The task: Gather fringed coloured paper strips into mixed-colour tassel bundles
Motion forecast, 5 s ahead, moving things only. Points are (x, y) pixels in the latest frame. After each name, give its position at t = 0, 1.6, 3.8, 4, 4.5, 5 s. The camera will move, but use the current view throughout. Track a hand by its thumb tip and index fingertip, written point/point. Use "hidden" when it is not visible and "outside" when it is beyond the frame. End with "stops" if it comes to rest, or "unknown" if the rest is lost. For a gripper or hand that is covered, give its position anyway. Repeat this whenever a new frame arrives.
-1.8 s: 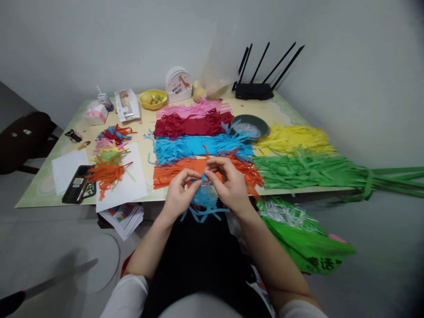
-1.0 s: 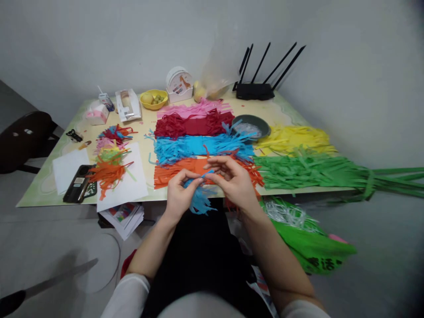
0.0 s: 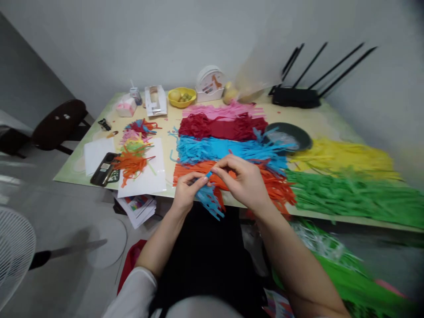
blue fringed paper tassel: (208, 197) (125, 169) stops
dark red fringed paper sheet: hidden (222, 125) (213, 118) (221, 105) (177, 52) (215, 158)
left hand: (211, 179)/(210, 182) (220, 134)/(222, 133) (203, 104)/(204, 106) (216, 88)/(217, 88) (162, 56)/(161, 58) (206, 153)/(208, 153)
right hand: (210, 168)/(213, 176) (233, 133)/(232, 133) unknown

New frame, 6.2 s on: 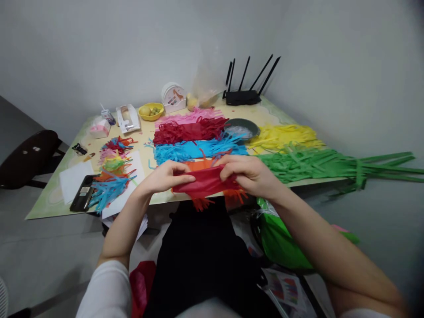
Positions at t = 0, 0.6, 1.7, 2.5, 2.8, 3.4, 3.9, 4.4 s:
dark red fringed paper sheet: (205, 182) (200, 179) (205, 174) (202, 176) (205, 177) (208, 178) (206, 178) (208, 171)
left hand: (196, 178)/(189, 182) (192, 177)/(188, 177) (197, 175)/(183, 178) (189, 175)/(180, 178) (194, 177)/(194, 173) (201, 185)/(200, 181) (194, 177)/(193, 181) (201, 172)/(196, 177)
right hand: (238, 177)/(224, 185) (209, 174)/(210, 176) (216, 173)/(219, 173) (224, 175)/(217, 181) (221, 177)/(214, 171) (224, 176)/(224, 179) (223, 176)/(218, 176) (222, 172)/(223, 173)

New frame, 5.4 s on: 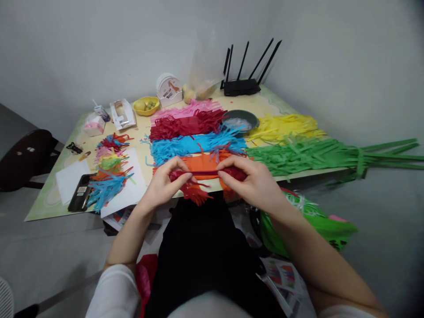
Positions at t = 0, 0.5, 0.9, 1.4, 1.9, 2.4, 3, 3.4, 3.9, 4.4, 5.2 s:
dark red fringed paper sheet: (204, 175) (202, 171) (204, 179) (201, 181) (204, 175) (196, 184) (203, 183) (195, 182) (196, 190) (192, 192) (196, 198)
left hand: (194, 174)/(189, 175) (185, 174)/(189, 174) (197, 180)/(203, 178) (192, 182)/(199, 177) (197, 165)/(201, 159) (189, 163)/(195, 166) (202, 161)/(207, 165) (194, 160)/(194, 162) (195, 169)/(196, 172) (192, 178)/(194, 179) (191, 178)/(194, 179)
right hand: (221, 172)/(216, 171) (220, 172)/(213, 172) (221, 183)/(208, 190) (202, 183)/(201, 188) (198, 165)/(195, 163) (240, 113)/(241, 114) (239, 121)/(239, 121) (222, 125)/(221, 125) (198, 171)/(197, 169) (194, 175)/(193, 177) (194, 175)/(195, 174)

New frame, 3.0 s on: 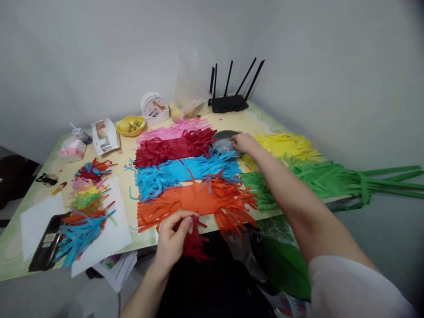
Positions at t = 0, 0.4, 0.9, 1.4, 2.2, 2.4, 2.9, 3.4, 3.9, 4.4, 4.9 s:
dark red fringed paper sheet: (194, 238) (185, 237) (185, 259) (180, 260) (187, 268) (185, 269) (186, 270) (188, 272) (185, 266) (90, 270) (82, 242)
left hand: (191, 215)/(198, 217) (180, 215)/(182, 214) (181, 237)/(183, 237) (178, 249)/(181, 248) (177, 246)/(182, 244) (178, 247)/(183, 247) (184, 256)/(181, 249) (177, 250)/(179, 251) (179, 250)/(177, 248) (75, 255)/(76, 252) (125, 202)/(124, 194)
right hand: (231, 144)/(231, 143) (213, 163)/(211, 160) (184, 248)/(184, 237) (180, 251)/(180, 248) (180, 250)/(182, 239) (180, 253)/(183, 244) (183, 255)/(188, 248) (183, 260)/(185, 246) (177, 253)/(182, 246) (174, 248)/(173, 237) (189, 199)/(189, 200)

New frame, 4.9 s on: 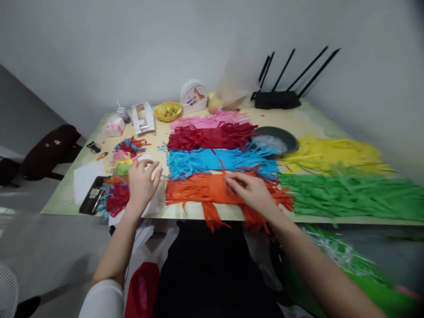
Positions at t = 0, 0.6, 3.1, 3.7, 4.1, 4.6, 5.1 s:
pink fringed paper sheet: hidden (207, 119) (162, 81) (197, 134) (216, 174) (229, 205) (232, 210)
left hand: (164, 171)/(162, 164) (211, 140)/(206, 134) (144, 62)/(144, 65) (183, 139)/(184, 140) (202, 170)/(197, 176) (195, 191)/(203, 189) (207, 207)/(210, 192)
right hand: (227, 179)/(224, 181) (209, 121)/(210, 120) unknown

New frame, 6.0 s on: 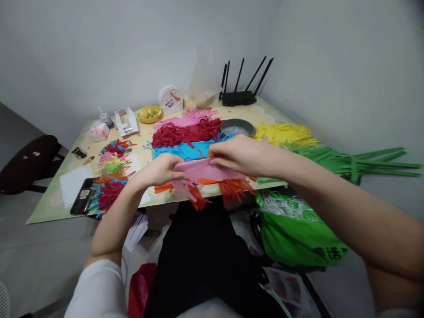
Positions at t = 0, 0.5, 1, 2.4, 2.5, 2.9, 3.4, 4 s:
pink fringed paper sheet: (199, 170) (203, 170) (209, 178) (202, 177) stops
left hand: (190, 177)/(180, 177) (197, 173)/(181, 171) (202, 184)/(201, 176) (192, 179)/(187, 175) (192, 178)/(186, 181) (185, 174)/(187, 172) (186, 177)/(180, 183) (189, 178)/(189, 177)
right hand: (212, 162)/(217, 167) (211, 165)/(216, 166) (217, 169)/(220, 175) (215, 176)/(216, 177) (216, 175)/(214, 171) (217, 173)/(213, 172) (220, 177)/(214, 182) (217, 176)/(214, 177)

